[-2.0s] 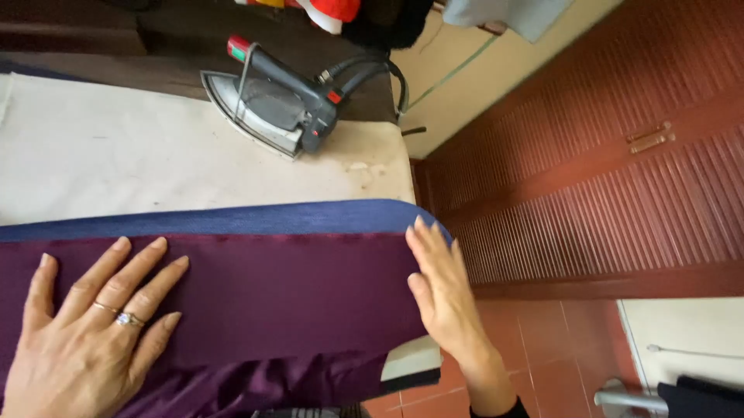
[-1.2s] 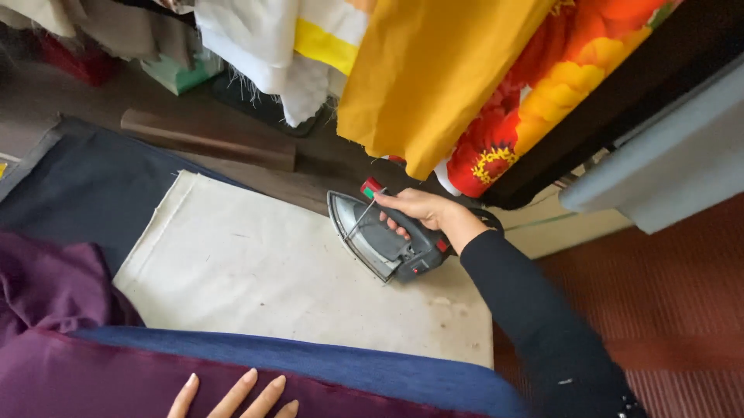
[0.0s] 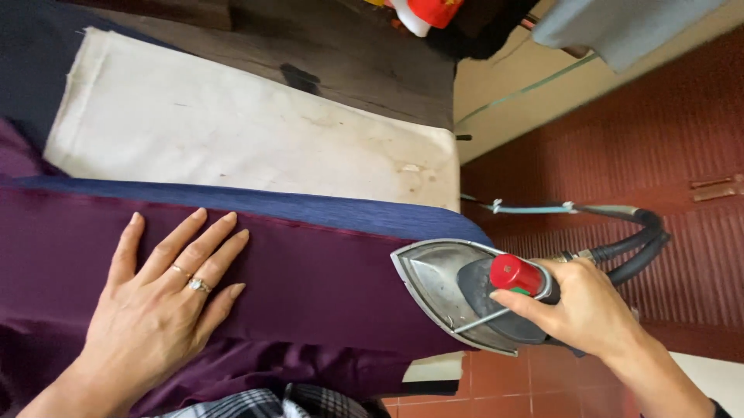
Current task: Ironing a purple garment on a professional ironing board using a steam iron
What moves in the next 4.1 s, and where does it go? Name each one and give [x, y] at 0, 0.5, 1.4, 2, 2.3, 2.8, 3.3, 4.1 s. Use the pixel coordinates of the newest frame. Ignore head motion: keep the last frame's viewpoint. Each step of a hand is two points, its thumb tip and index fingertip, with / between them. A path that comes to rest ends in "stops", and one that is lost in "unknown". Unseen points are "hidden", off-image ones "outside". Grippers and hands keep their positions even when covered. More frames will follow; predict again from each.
steam iron with red knob: [488, 296] [419, 274] [216, 241] [222, 244] [379, 276] [509, 268] [453, 158] [330, 128]
purple garment: [262, 296] [262, 296] [262, 296] [262, 296] [59, 300] [175, 304] [221, 293] [115, 308]
left hand: [241, 285]/[245, 230] [150, 270]/[147, 213] outside outside outside outside outside outside
right hand: [498, 295]/[516, 293] [411, 275]/[429, 263] [82, 231]/[190, 236] [94, 251]/[224, 232] [328, 280]/[370, 263] [512, 251]/[552, 271] [441, 114]/[478, 137] [294, 156]/[285, 145]

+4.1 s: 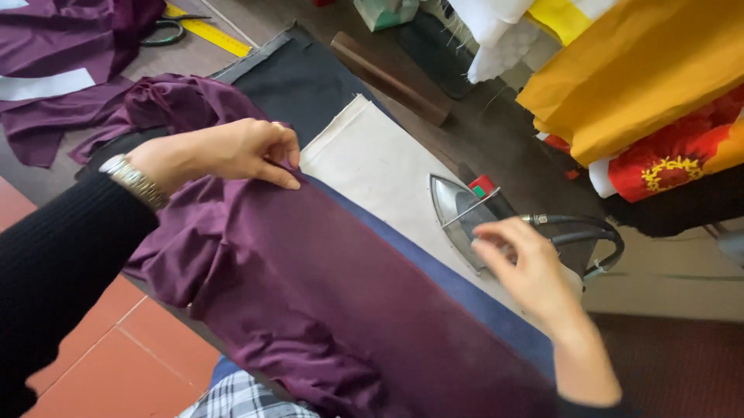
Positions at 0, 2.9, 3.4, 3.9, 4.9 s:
steam iron with red knob: [477, 223] [477, 223] [486, 230] [603, 263] [490, 362]
purple garment: [314, 284] hidden [358, 328] [344, 318] [308, 294]
right hand: [477, 245]/[473, 233] [640, 415]/[628, 398] [488, 210]/[500, 221] [609, 232]/[634, 267] [483, 355]/[534, 382]

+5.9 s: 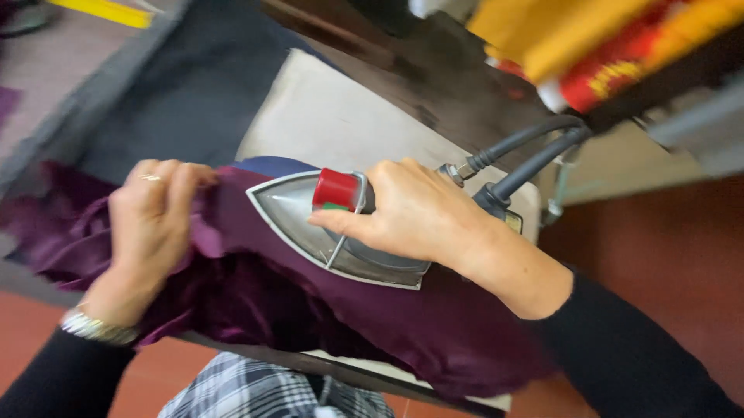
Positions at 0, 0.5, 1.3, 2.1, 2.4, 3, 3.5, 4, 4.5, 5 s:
steam iron with red knob: [349, 226] [523, 292] [459, 160] [430, 151] stops
purple garment: [296, 290] [317, 271] [297, 281] [314, 289] [350, 293] [436, 332] [432, 371] [393, 307] [420, 315] [391, 308]
left hand: [190, 168]/[210, 182] [216, 177]/[204, 182] [225, 195]/[207, 197] [257, 199]/[245, 193] [327, 225]/[320, 212] [340, 279]/[334, 273] [374, 291]/[356, 288] [372, 227]/[354, 206] [431, 310]/[462, 287] [368, 283]/[398, 264]
right hand: [311, 220]/[399, 208] [521, 283]/[551, 296] [438, 128]/[472, 143] [382, 234]/[363, 204] [434, 257]/[424, 244] [724, 317]/[716, 310] [713, 357]/[710, 349] [582, 296]/[578, 297] [499, 330]/[498, 306] [478, 341]/[479, 329]

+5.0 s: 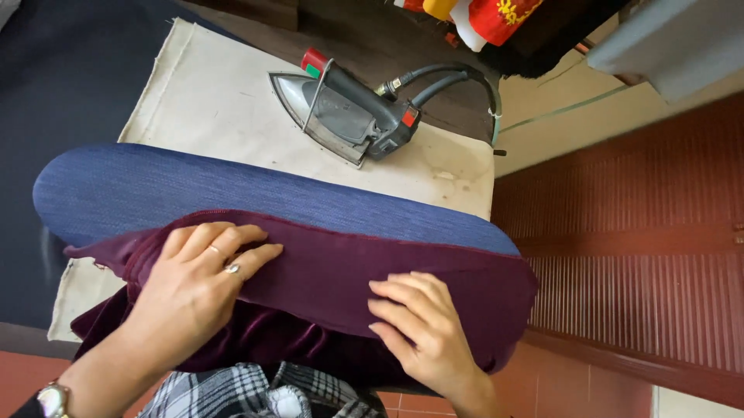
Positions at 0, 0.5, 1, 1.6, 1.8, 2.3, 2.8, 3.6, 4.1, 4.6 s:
steam iron with red knob: [344, 114] [344, 114] [344, 114] [344, 114] [344, 114] [344, 114] [344, 114] [534, 208] [461, 257] [374, 241]
purple garment: [314, 290] [353, 300] [349, 303] [354, 307] [354, 303] [339, 304] stops
left hand: [240, 268]/[276, 242] [320, 301]/[353, 261] [342, 303]/[372, 264] [349, 302]/[374, 261] [345, 304]/[373, 257] [344, 304]/[360, 254] [289, 277]/[303, 242] [268, 265]/[282, 250] [256, 271]/[272, 251] [201, 255]/[215, 239]
right hand: [376, 318]/[376, 305] [452, 263]/[446, 263] [389, 310]/[399, 307] [388, 318]/[400, 316] [447, 292]/[457, 297] [448, 287]/[451, 252] [357, 90]/[365, 77] [546, 185]/[575, 208] [466, 276]/[495, 266] [363, 250]/[400, 240]

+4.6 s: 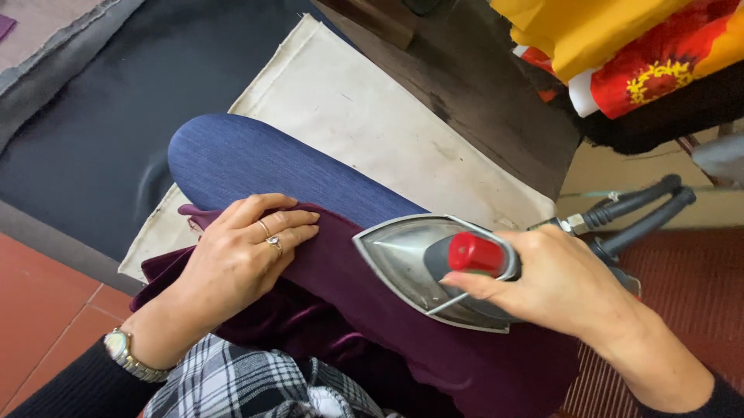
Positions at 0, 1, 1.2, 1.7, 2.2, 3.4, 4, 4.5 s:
steam iron with red knob: [453, 273] [435, 166] [431, 161] stops
purple garment: [343, 319] [344, 299] [345, 301] [332, 317] [348, 316] [317, 315] [283, 269] [277, 265]
left hand: [301, 241]/[317, 229] [283, 227]/[250, 219] [263, 232]/[253, 223] [273, 202]/[266, 210] [297, 243]/[304, 222] [287, 228]/[293, 241] [268, 175]/[268, 163] [319, 180]/[310, 178]
right hand: [450, 281]/[486, 280] [439, 133]/[455, 130] [511, 233]/[509, 229] [440, 279]/[441, 254] [378, 254]/[374, 250] [381, 310]/[380, 319] [341, 227]/[345, 222] [322, 260]/[340, 244]

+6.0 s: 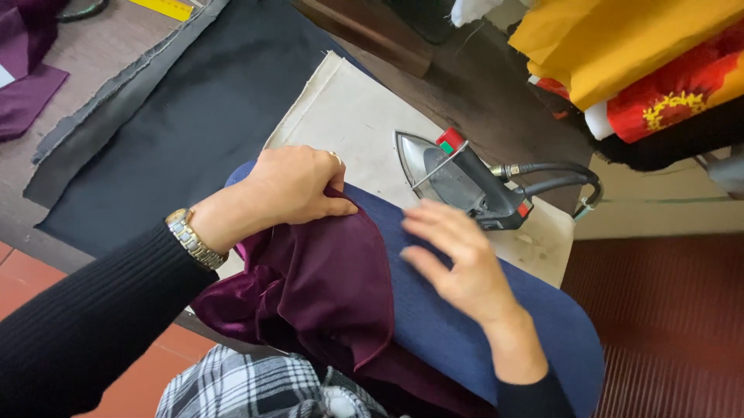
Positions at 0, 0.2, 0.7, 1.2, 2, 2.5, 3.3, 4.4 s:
steam iron with red knob: [459, 183] [459, 183] [460, 184] [537, 181] [457, 337] [459, 290] [418, 247] [411, 163]
purple garment: [320, 290] [318, 288] [322, 287] [312, 292] [307, 310] [309, 296] [294, 283] [279, 273]
left hand: [349, 209]/[331, 196] [347, 208]/[329, 196] [364, 233]/[330, 202] [361, 225]/[335, 198] [357, 235]/[354, 222] [347, 212]/[334, 199] [316, 193]/[293, 188] [282, 192]/[273, 186]
right hand: [400, 253]/[399, 225] [473, 178]/[471, 164] [444, 146]/[450, 165] [535, 139]/[560, 182] [450, 335]/[467, 341] [462, 311]/[479, 288] [405, 257]/[442, 255] [386, 126]/[413, 150]

